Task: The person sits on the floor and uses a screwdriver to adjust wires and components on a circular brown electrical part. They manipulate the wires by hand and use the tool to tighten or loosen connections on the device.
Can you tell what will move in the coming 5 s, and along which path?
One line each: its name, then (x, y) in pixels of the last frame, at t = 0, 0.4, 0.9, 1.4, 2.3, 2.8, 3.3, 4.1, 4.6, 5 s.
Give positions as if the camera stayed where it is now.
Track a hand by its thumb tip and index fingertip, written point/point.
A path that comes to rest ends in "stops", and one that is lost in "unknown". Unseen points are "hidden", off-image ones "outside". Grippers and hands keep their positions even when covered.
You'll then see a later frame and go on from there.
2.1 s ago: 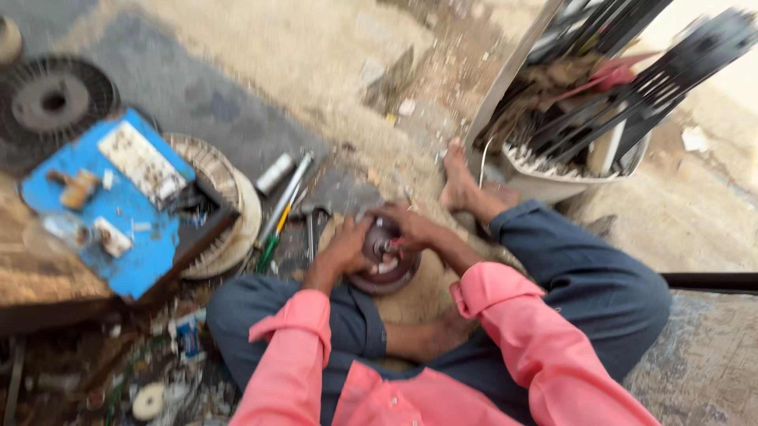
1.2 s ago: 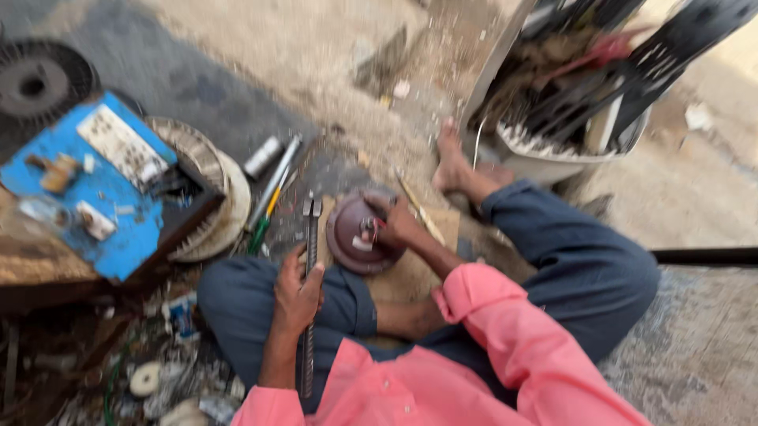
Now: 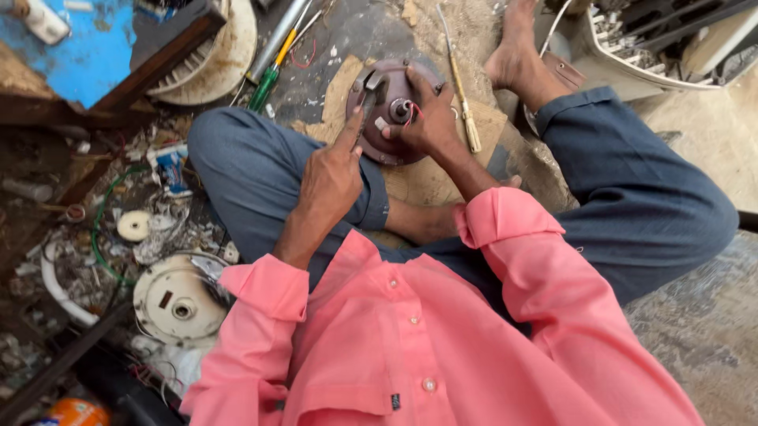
round brown fan motor housing: (396, 112) (394, 110) (396, 108) (394, 111) (395, 108) (398, 110) (399, 109) (415, 145) stops
claw hammer with rebar handle: (345, 154) (347, 161) (353, 170) (349, 158) (325, 110) stops
left hand: (358, 151)/(356, 105) (364, 149)/(362, 103) (368, 163)/(363, 119) (367, 158)/(361, 112) (405, 119)/(413, 88) (397, 115)/(390, 76) (382, 98)/(348, 66) (416, 121)/(379, 90) (411, 116)/(379, 83) (413, 114)/(379, 78)
right hand: (383, 130)/(414, 58) (381, 137)/(412, 62) (376, 126)/(430, 74) (372, 116)/(416, 61) (400, 94)/(422, 46) (383, 111)/(424, 63) (375, 117)/(422, 69) (415, 164)/(450, 120) (396, 100)/(395, 92) (395, 101)/(394, 93)

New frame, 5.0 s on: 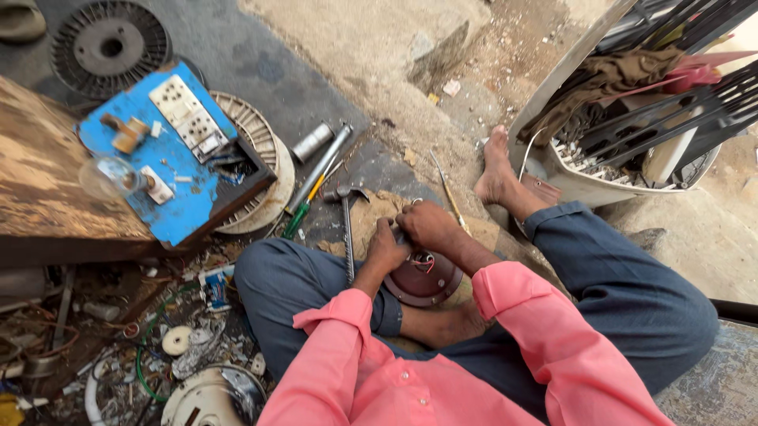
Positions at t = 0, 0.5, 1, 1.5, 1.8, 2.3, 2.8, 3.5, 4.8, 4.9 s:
round brown fan motor housing: (423, 266) (420, 268) (419, 266) (420, 265) (418, 264) (417, 264) (418, 266) (422, 250) (416, 265) (416, 265)
green-handled screwdriver with yellow shaft: (307, 201) (307, 201) (307, 201) (307, 201) (307, 201) (307, 201) (307, 201) (303, 199) (417, 211) (416, 213)
right hand: (403, 232)/(403, 225) (396, 229)/(400, 226) (388, 229)/(394, 219) (395, 223)/(396, 215) (393, 227)/(389, 215) (393, 223)/(394, 218) (390, 228)/(390, 220) (280, 229)/(270, 224) (422, 215)/(425, 185) (424, 214)/(424, 184)

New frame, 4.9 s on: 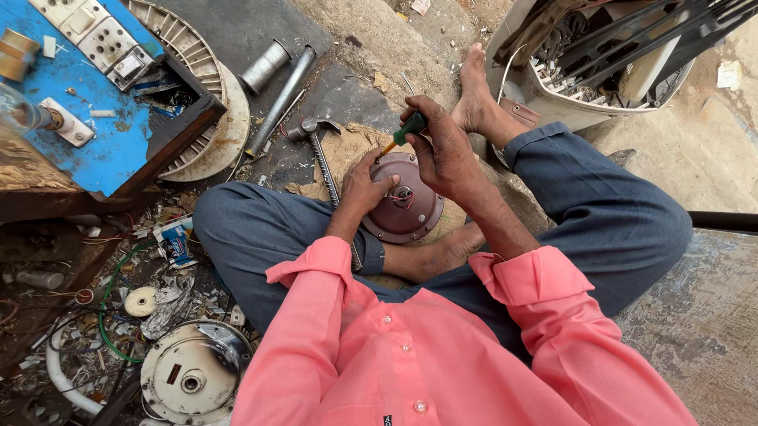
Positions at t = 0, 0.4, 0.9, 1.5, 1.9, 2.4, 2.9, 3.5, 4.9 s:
green-handled screwdriver with yellow shaft: (397, 141) (397, 141) (393, 130) (379, 124) (381, 113) (476, 120) (455, 136) (443, 139) (421, 109)
left hand: (399, 179)/(382, 145) (401, 180)/(383, 146) (399, 176)/(371, 140) (398, 176)/(371, 140) (399, 170)/(381, 143) (413, 165)/(384, 131) (392, 178)/(376, 151) (397, 175)/(379, 151) (400, 163)/(381, 142)
right hand: (408, 139)/(408, 101) (411, 141)/(403, 110) (384, 134)/(375, 96) (372, 128)/(355, 85) (371, 112)/(377, 73) (477, 106)/(501, 72) (461, 129)/(489, 94) (442, 135)/(464, 100) (412, 102)/(415, 68)

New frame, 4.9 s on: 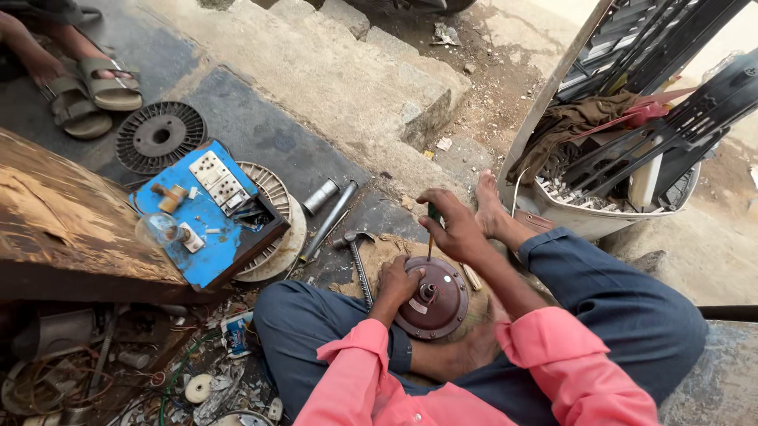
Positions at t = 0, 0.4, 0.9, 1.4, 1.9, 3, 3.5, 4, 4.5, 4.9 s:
green-handled screwdriver with yellow shaft: (432, 225) (431, 223) (441, 233) (436, 232) (421, 229) (494, 219) (462, 234) (456, 237) (466, 245) (461, 246)
left hand: (424, 271)/(407, 253) (423, 268)/(405, 249) (423, 270)/(396, 245) (420, 271)/(397, 250) (423, 272)/(397, 250) (449, 285)/(439, 253) (425, 272)/(401, 260) (428, 277)/(417, 254) (428, 281)/(421, 257) (427, 281)/(413, 259)
right hand: (424, 220)/(423, 196) (420, 219)/(423, 200) (439, 227)/(445, 204) (431, 226)/(443, 205) (413, 230)/(417, 209) (496, 206)/(513, 185) (460, 230)/(473, 206) (461, 233)/(474, 202) (460, 243)/(466, 217) (455, 245)/(462, 218)

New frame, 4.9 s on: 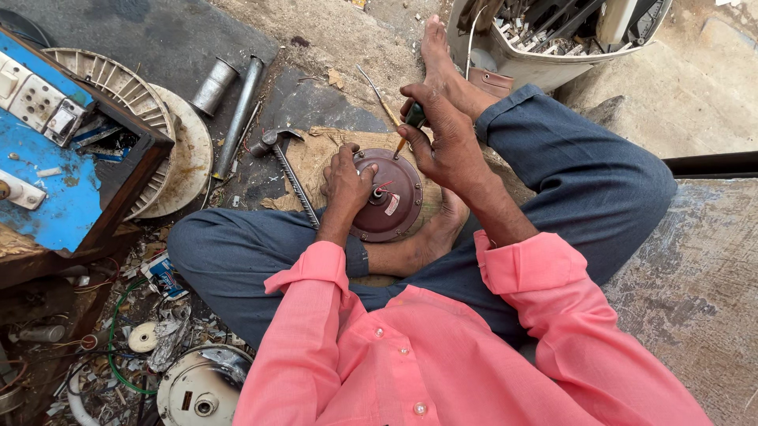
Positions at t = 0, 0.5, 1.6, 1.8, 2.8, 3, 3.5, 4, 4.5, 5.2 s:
green-handled screwdriver with yellow shaft: (407, 129) (409, 130) (410, 139) (427, 130) (413, 124) (420, 115) (422, 120) (412, 113) (416, 105) (291, 140)
left hand: (375, 170)/(354, 146) (374, 169)/(350, 145) (374, 156)/(350, 134) (374, 156)/(351, 134) (373, 153)/(349, 134) (373, 155)/(349, 132) (373, 151)/(349, 128) (380, 152)/(355, 141) (376, 150)/(355, 134) (284, 150)/(278, 138)
right hand: (399, 129)/(404, 91) (400, 129)/(407, 92) (411, 114)/(427, 48) (425, 101)/(437, 72) (413, 101)/(412, 59) (419, 90)/(432, 57) (414, 89)/(422, 49) (414, 95)/(424, 42) (411, 89)/(428, 59) (397, 123)/(393, 114)

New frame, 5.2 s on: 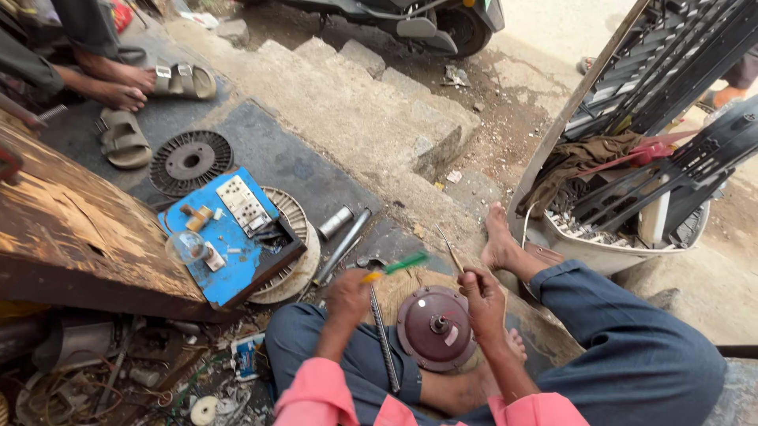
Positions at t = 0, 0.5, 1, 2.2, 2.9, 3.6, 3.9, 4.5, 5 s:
claw hammer with rebar handle: (381, 328) (381, 328) (381, 328) (381, 328) (381, 328) (378, 326) (378, 324) (366, 349) (399, 374)
green-handled screwdriver with yellow shaft: (387, 270) (356, 265) (347, 264) stops
left hand: (371, 280)/(370, 270) (342, 283)/(340, 274) (354, 281)/(344, 264) (352, 286)/(344, 273) (351, 285)/(345, 276) (384, 316)/(364, 299) (380, 315)/(363, 300) (373, 336)/(363, 312) (411, 373)/(410, 337)
right hand: (465, 275)/(462, 269) (425, 290)/(429, 316) (430, 287)/(418, 312) (430, 344)/(454, 322) (442, 338)/(447, 327) (439, 340)/(446, 328) (430, 337)/(450, 307) (423, 362)/(443, 307) (423, 362)/(443, 307)

